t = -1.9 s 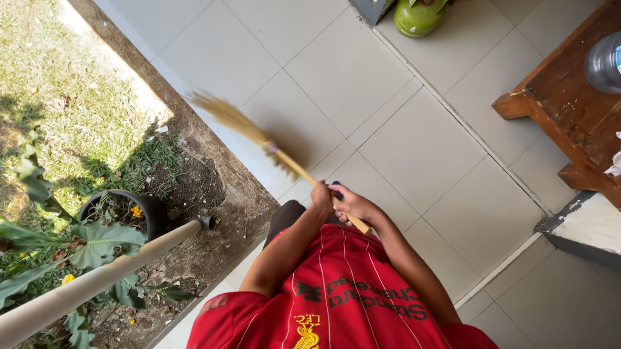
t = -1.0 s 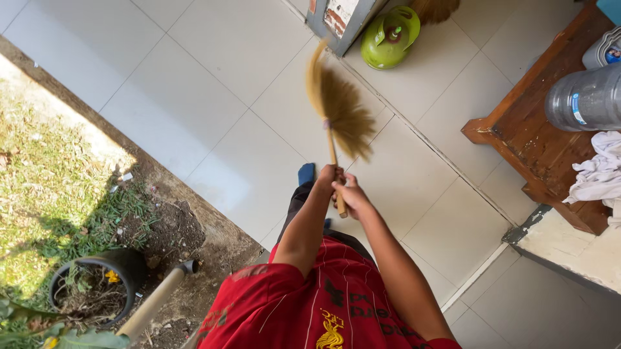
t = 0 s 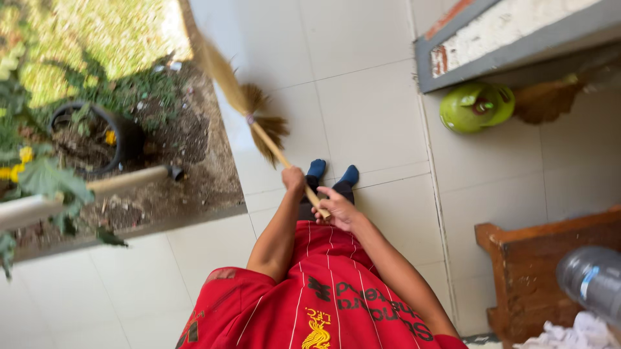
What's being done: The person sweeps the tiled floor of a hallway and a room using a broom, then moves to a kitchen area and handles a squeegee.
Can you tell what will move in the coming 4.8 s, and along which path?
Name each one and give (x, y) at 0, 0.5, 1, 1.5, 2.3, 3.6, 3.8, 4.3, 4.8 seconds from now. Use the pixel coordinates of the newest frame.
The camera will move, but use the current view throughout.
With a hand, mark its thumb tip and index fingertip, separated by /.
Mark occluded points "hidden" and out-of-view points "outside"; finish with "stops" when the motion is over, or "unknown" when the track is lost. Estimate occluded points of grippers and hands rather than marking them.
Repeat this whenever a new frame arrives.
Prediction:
large fan-shaped straw broom: (249, 118) (292, 84) (182, 156) (142, 214) (348, 156) (580, 195) outside outside outside
left hand: (295, 163)/(297, 170) (307, 157)/(311, 160) (222, 178)/(226, 181) (162, 199)/(188, 202) (342, 185)/(363, 182) (569, 213)/(581, 197) (612, 194)/(620, 175) outside outside
right hand: (319, 204)/(318, 189) (296, 219)/(300, 189) (222, 217)/(223, 215) (269, 278)/(253, 256) (409, 339)/(419, 338) outside outside outside outside

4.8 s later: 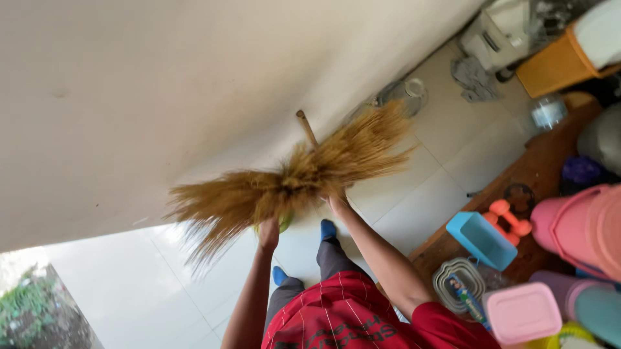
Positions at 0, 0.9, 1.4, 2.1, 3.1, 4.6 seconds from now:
large fan-shaped straw broom: (296, 184) (276, 164) (271, 169) (264, 179) (265, 160) (322, 226)
left hand: (281, 206)/(274, 200) (219, 191)/(217, 188) (190, 238)/(190, 230) (194, 262)/(199, 257) (210, 344)/(215, 337) outside
right hand: (318, 175)/(313, 173) (319, 137)/(319, 135) (312, 130)/(315, 124) (305, 166)/(305, 164) (236, 179)/(239, 177) (223, 334)/(226, 325)

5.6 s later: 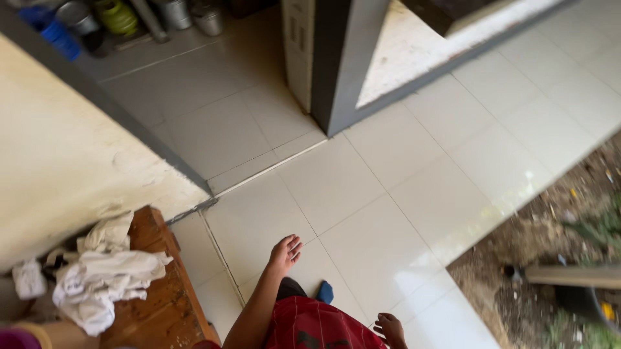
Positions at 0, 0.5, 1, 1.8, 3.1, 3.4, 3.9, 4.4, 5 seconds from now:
left hand: (291, 236)/(296, 236) (226, 231)/(230, 228) (244, 282)/(244, 278) (333, 343)/(327, 341) outside outside outside outside outside
right hand: (378, 308)/(376, 306) (339, 206)/(338, 207) (290, 173)/(291, 175) (277, 245)/(276, 244) outside outside outside outside outside

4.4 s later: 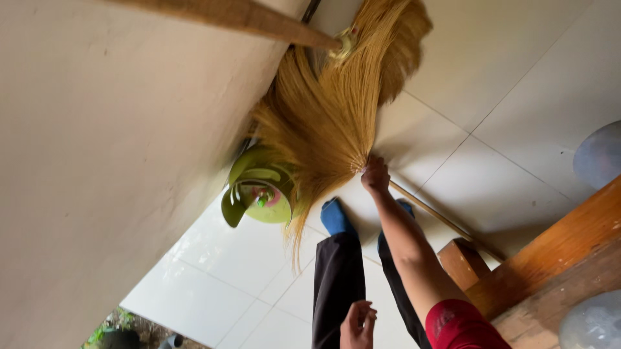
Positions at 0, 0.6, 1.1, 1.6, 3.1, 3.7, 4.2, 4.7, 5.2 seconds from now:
large fan-shaped straw broom: (364, 165) (410, 246) (264, 332) (128, 237) outside outside outside outside hidden
left hand: (372, 311)/(371, 305) (388, 344)/(373, 321) outside outside outside outside outside outside outside
right hand: (364, 171)/(369, 159) (411, 249)/(421, 238) (341, 328)/(364, 305) (287, 190)/(314, 150) (187, 179)/(164, 96) (289, 283)/(373, 205) outside outside outside

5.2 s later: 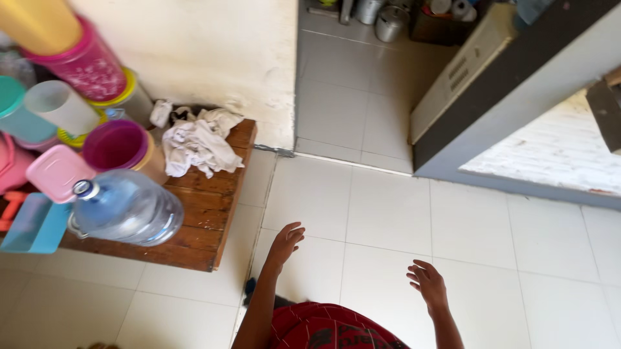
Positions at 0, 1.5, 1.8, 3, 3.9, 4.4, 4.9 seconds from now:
left hand: (299, 232)/(298, 224) (362, 44)/(360, 51) (368, 20)/(362, 26) outside outside outside outside
right hand: (414, 267)/(414, 263) (392, 80)/(392, 87) (412, 34)/(412, 43) outside outside outside outside

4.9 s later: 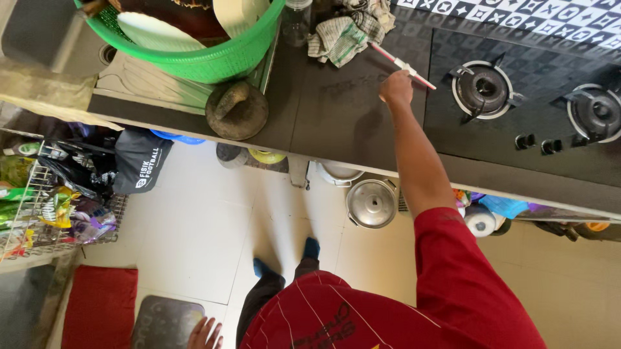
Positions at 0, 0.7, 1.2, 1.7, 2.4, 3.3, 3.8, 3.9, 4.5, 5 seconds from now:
white squeegee: (402, 69) (301, 112) (299, 111) (368, 37) (302, 100) (327, 105) (347, 5) (345, 6) (311, 98) (340, 72)
green-striped dish cloth: (338, 41) (338, 41) (338, 41) (338, 41) (304, 92) (293, 124) (241, 149) (233, 155) (192, 150) (188, 163)
left hand: (205, 310)/(206, 303) (159, 256)/(166, 249) (119, 196)/(130, 193) (158, 184)/(167, 182) (148, 165)/(158, 165) (282, 114)/(298, 98) (234, 135)/(238, 121) (225, 145)/(230, 131) (180, 133)/(191, 132) (177, 149)/(186, 147)
right hand: (388, 80)/(403, 76) (299, 144)/(319, 127) (320, 161)/(338, 145) (381, 85)/(391, 79) (312, 150)/(332, 133) (332, 165)/(347, 151) (351, 58)/(363, 46) (349, 56)/(361, 43) (317, 151)/(333, 136) (354, 127)/(368, 111)

